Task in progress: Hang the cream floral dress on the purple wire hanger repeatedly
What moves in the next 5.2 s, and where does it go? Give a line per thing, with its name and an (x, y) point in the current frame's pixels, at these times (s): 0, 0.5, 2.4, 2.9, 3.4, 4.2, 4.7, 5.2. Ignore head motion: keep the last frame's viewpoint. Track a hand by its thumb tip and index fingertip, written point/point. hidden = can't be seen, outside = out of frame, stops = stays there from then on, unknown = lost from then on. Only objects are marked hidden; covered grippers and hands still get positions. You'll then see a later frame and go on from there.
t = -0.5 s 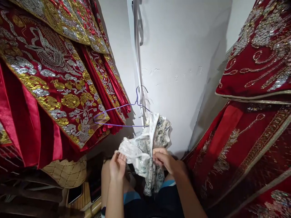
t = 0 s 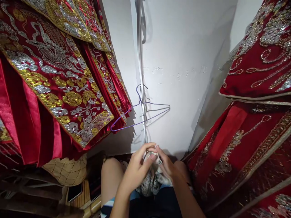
cream floral dress: (152, 177) (161, 185) (148, 147) (145, 143) (145, 148) (146, 179) (123, 183) (141, 141)
purple wire hanger: (141, 112) (141, 112) (143, 107) (142, 105) (142, 105) (127, 144) (136, 129) (146, 110)

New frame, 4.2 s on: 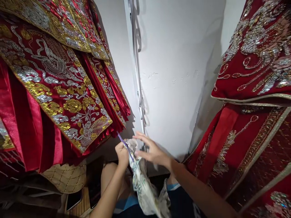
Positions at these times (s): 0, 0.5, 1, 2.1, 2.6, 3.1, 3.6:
cream floral dress: (145, 182) (123, 186) (140, 144) (137, 149) (137, 150) (147, 142) (147, 142)
purple wire hanger: (126, 147) (133, 132) (142, 114) stops
right hand: (135, 161)/(130, 142) (155, 144)/(157, 150) (165, 117)/(164, 121) (150, 156)/(151, 164) (152, 153)/(154, 161) (150, 151)/(150, 154) (156, 117)/(157, 125)

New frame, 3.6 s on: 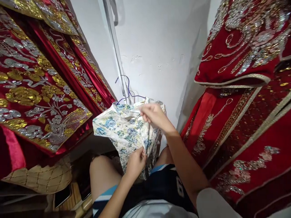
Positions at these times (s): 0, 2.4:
cream floral dress: (132, 134) (134, 169)
left hand: (145, 156)/(144, 159) (133, 140)/(135, 139)
right hand: (139, 108)/(141, 115) (132, 151)/(133, 150)

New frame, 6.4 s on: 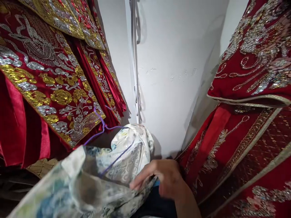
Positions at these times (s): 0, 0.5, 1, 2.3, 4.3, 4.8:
cream floral dress: (100, 179) (134, 151) (123, 146) (136, 141) (150, 165) (136, 152)
right hand: (161, 180)/(138, 175) (164, 148)/(156, 155) (140, 159)/(145, 166) (136, 113)/(137, 118) (158, 151)/(164, 152) (152, 124)/(150, 126)

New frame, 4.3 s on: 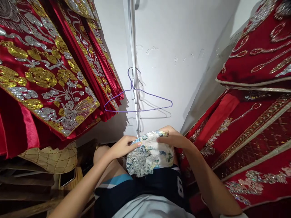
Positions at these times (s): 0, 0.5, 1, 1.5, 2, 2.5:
cream floral dress: (149, 153) (135, 140) (131, 138) (129, 140) (133, 142) (139, 135)
left hand: (142, 144)/(134, 150) (112, 134)/(102, 140) (97, 119)/(100, 116) (100, 115)/(104, 113) (117, 99)/(116, 99) (117, 98)/(112, 103)
right hand: (158, 139)/(164, 140) (151, 112)/(149, 114) (152, 114)/(151, 116) (152, 116)/(150, 117) (149, 119)/(149, 119) (161, 110)/(161, 100)

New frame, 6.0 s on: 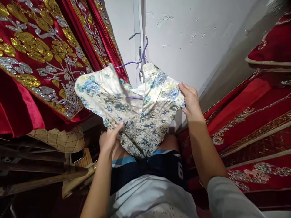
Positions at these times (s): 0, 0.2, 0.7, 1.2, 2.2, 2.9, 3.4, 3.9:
cream floral dress: (136, 112) (144, 116) (136, 116) (137, 111) (144, 114) (152, 126) (158, 142) (140, 132)
left hand: (122, 123)/(119, 117) (133, 132)/(131, 128) (136, 136)/(132, 129) (144, 131)/(144, 129) (142, 77)/(141, 82) (137, 118)/(138, 122) (152, 119)/(158, 116) (123, 129)/(111, 135)
right hand: (181, 82)/(177, 90) (186, 96)/(183, 97) (145, 126)/(145, 134) (144, 128)/(145, 134) (147, 96)/(150, 102) (149, 128)/(149, 134) (151, 129)/(150, 127) (156, 103)/(151, 96)

